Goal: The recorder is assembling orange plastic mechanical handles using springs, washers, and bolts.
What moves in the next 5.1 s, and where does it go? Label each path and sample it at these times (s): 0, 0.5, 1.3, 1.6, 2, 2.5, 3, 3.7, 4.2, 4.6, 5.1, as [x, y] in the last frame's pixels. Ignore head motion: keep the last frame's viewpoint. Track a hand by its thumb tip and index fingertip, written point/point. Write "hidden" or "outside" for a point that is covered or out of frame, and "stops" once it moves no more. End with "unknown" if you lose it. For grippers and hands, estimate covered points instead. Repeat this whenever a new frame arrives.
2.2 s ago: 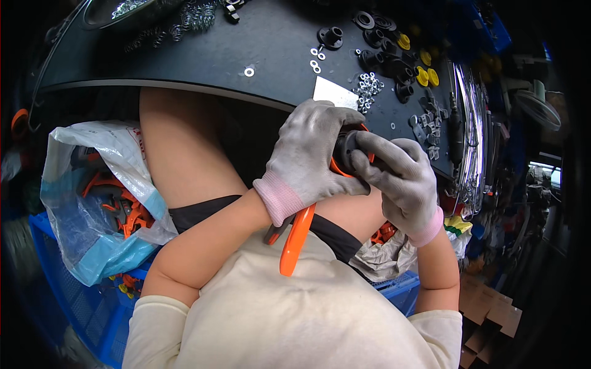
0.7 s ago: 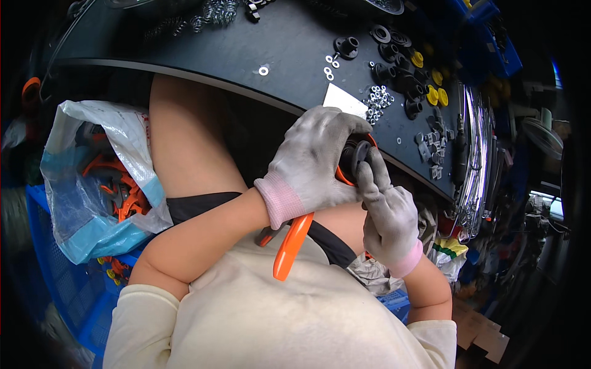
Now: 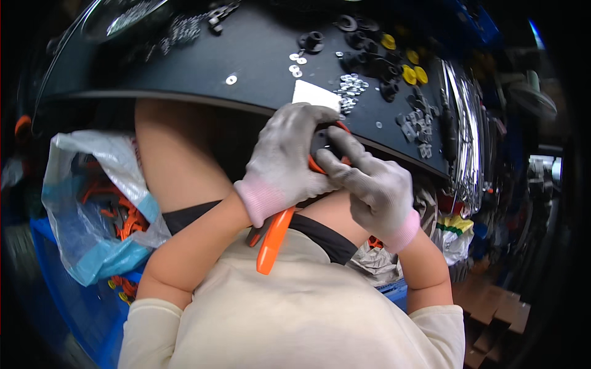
orange caulking gun handle with rod: [292, 196] [292, 189] [298, 193] [296, 196] [295, 196] [293, 195] [297, 196] [292, 196] [304, 194] [317, 181] [317, 181]
black round plate with holes: [324, 146] [312, 148] [322, 148] [321, 152] [321, 151] [318, 150] [322, 149] [322, 147] [322, 146] [329, 148] [329, 148]
black pneumatic driver: [449, 131] [443, 122] [441, 148] [437, 175] [447, 177] [430, 97] [432, 102] [434, 96] [490, 133] [452, 130] [454, 135]
small metal washer: [297, 74] [297, 74] [297, 74] [297, 74] [297, 74] [297, 74] [297, 74] [297, 74] [297, 74] [298, 74] [264, 94]
left hand: [339, 171]/[329, 120] [316, 178]/[305, 121] [330, 177]/[315, 117] [329, 183]/[317, 120] [329, 181]/[320, 119] [328, 178]/[318, 121] [333, 173]/[319, 117] [337, 170]/[319, 115] [340, 171]/[307, 120] [288, 82]/[289, 70] [252, 100]/[254, 90]
right hand: [352, 181]/[321, 156] [438, 134]/[451, 129] [494, 146]/[467, 119] [494, 183]/[474, 145] [503, 200]/[487, 157] [494, 111]/[463, 39] [488, 96]/[448, 4] [437, 79]/[406, 27] [497, 108]/[492, 89] [445, 139]/[457, 135] [416, 73]/[420, 62]

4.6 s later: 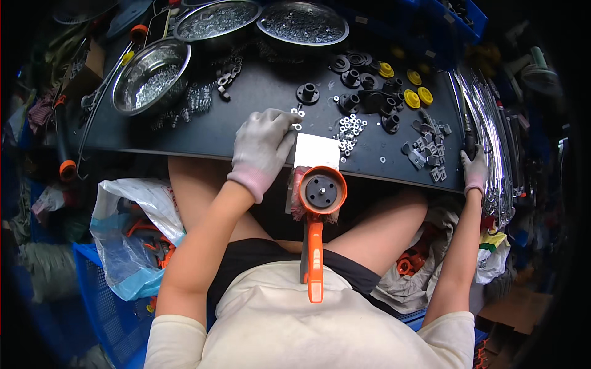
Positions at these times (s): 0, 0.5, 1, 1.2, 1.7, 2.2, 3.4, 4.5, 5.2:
orange caulking gun handle with rod: [316, 221] [316, 221] [316, 221] [316, 221] [309, 225] [302, 227] [311, 229] [308, 235] [312, 236]
black pneumatic driver: [469, 140] [467, 149] [463, 160] stops
yellow plunger disc: [412, 99] [412, 96] [383, 176] [363, 178] [315, 197] [315, 195] [331, 191] [333, 189] [339, 191]
small metal washer: [297, 126] [272, 147] [321, 186] [323, 190] hidden hidden hidden hidden hidden
small metal nut: hidden hidden hidden hidden hidden hidden [341, 146] [337, 188] [345, 188]
left hand: [290, 134]/[290, 122] [263, 154]/[264, 144] [305, 187]/[307, 178] [307, 200]/[312, 187] [316, 206]/[324, 180] [267, 211]/[272, 200] [337, 219]/[337, 175] [341, 213]/[328, 158] [333, 216]/[320, 153]
right hand: [463, 152]/[475, 145] [421, 91]/[423, 79] [388, 181]/[396, 168] [369, 188]/[381, 172] [365, 187]/[362, 182] [360, 192]/[359, 189] [343, 154]/[347, 147] [344, 197]/[353, 188] [355, 209]/[361, 170]

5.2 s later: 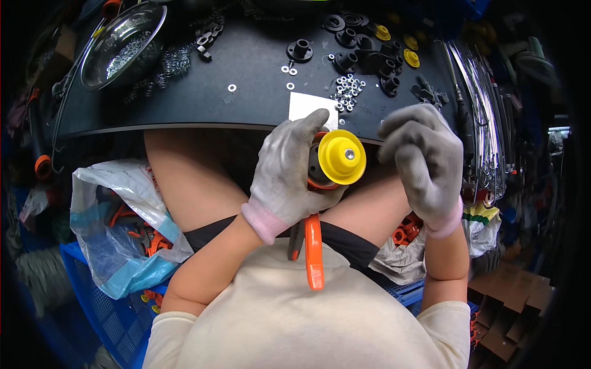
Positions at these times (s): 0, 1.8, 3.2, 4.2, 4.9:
orange caulking gun handle with rod: [312, 208] [101, 338] hidden hidden hidden
yellow plunger disc: [342, 157] outside hidden hidden hidden
orange handle with grey trigger: hidden hidden [122, 180] [188, 162] [168, 177]
right hand: [370, 178]/[372, 134] [80, 241]/[78, 222] [186, 274]/[141, 182] unknown

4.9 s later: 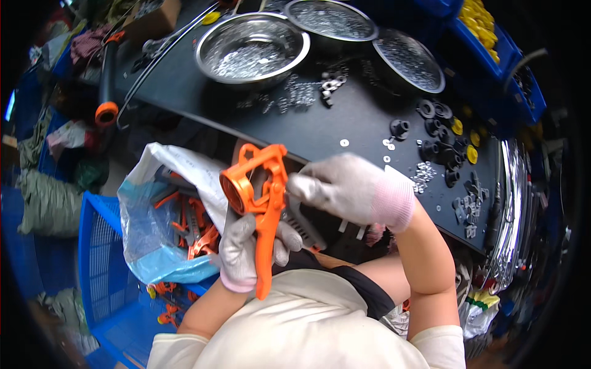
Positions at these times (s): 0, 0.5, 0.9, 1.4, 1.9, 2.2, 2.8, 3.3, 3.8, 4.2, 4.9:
orange handle with grey trigger: [268, 198] [245, 178] [210, 196] [223, 190] [233, 156] [263, 244] [275, 251] stops
metal coil spring: hidden hidden hidden hidden hidden hidden hidden hidden [339, 125] [332, 122] [319, 115]
metal coil spring: hidden hidden hidden [282, 112] [334, 118] [331, 120] [339, 123] [345, 122] [346, 132] stops
left hand: [241, 216]/[263, 182] [272, 234]/[239, 180] [200, 213]/[210, 189] [212, 205]/[222, 184] [240, 161]/[239, 145] [288, 272]/[283, 235] [304, 121]/[298, 108] [320, 120]/[327, 104] [333, 125]/[334, 117] [328, 129]/[324, 127] [329, 126]/[322, 133]
right hand: [288, 182]/[309, 185] [264, 223]/[270, 175] [243, 110]/[251, 100] [282, 118]/[290, 109] [334, 124]/[340, 123] [334, 130]/[339, 127] [341, 133]/[346, 126] [349, 136]/[351, 126] [343, 139]/[354, 128] [343, 144]/[349, 132] [339, 148]/[346, 139]

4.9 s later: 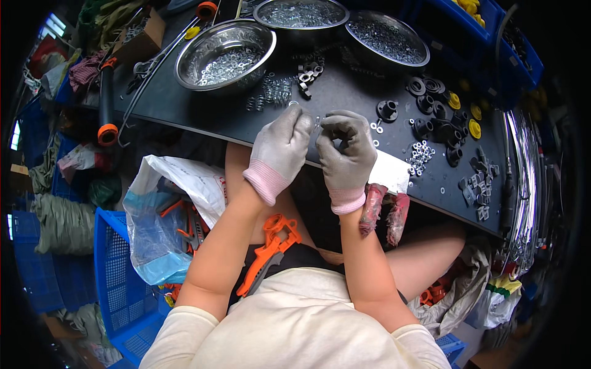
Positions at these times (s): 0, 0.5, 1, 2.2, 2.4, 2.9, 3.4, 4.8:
metal coil spring: [319, 121] [302, 127] [324, 114] stops
metal coil spring: hidden hidden hidden [300, 127] [298, 116] [272, 113] [280, 120] [280, 120]
metal coil spring: hidden hidden hidden [307, 124] [307, 116] [338, 87] [348, 108] hidden
left hand: [305, 116]/[302, 124] [294, 106]/[298, 127] [306, 127]/[295, 114] [304, 141]/[289, 120] [305, 130]/[291, 123] [272, 121]/[263, 120] [271, 96]/[270, 82] [256, 83]/[261, 72]
right hand: [321, 136]/[324, 125] [305, 149]/[305, 143] [323, 123]/[328, 109] [311, 132]/[297, 139] [315, 110]/[303, 124] [343, 98]/[348, 94] [355, 104]/[356, 87] [312, 68]/[308, 60]

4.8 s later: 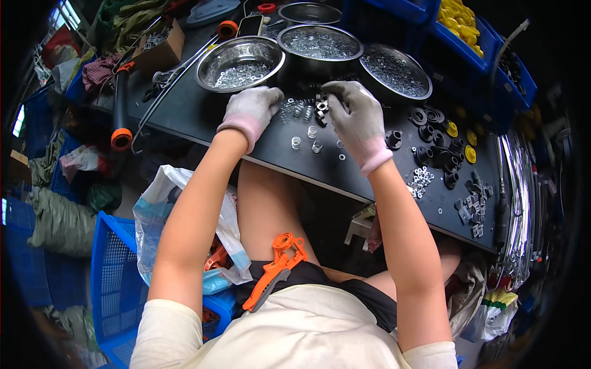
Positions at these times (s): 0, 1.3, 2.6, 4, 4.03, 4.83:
metal coil spring: hidden hidden hidden [378, 101] [377, 101] [361, 111]
left hand: [274, 106]/[279, 96] [263, 111]/[259, 99] [260, 116]/[255, 111] [354, 105]/[361, 94] [352, 105]/[357, 95] [307, 95]/[315, 78]
right hand: [329, 97]/[326, 89] [342, 111]/[338, 105] [283, 91]/[298, 83] [360, 106]/[370, 95] [361, 106]/[372, 95] [366, 101]/[370, 94]

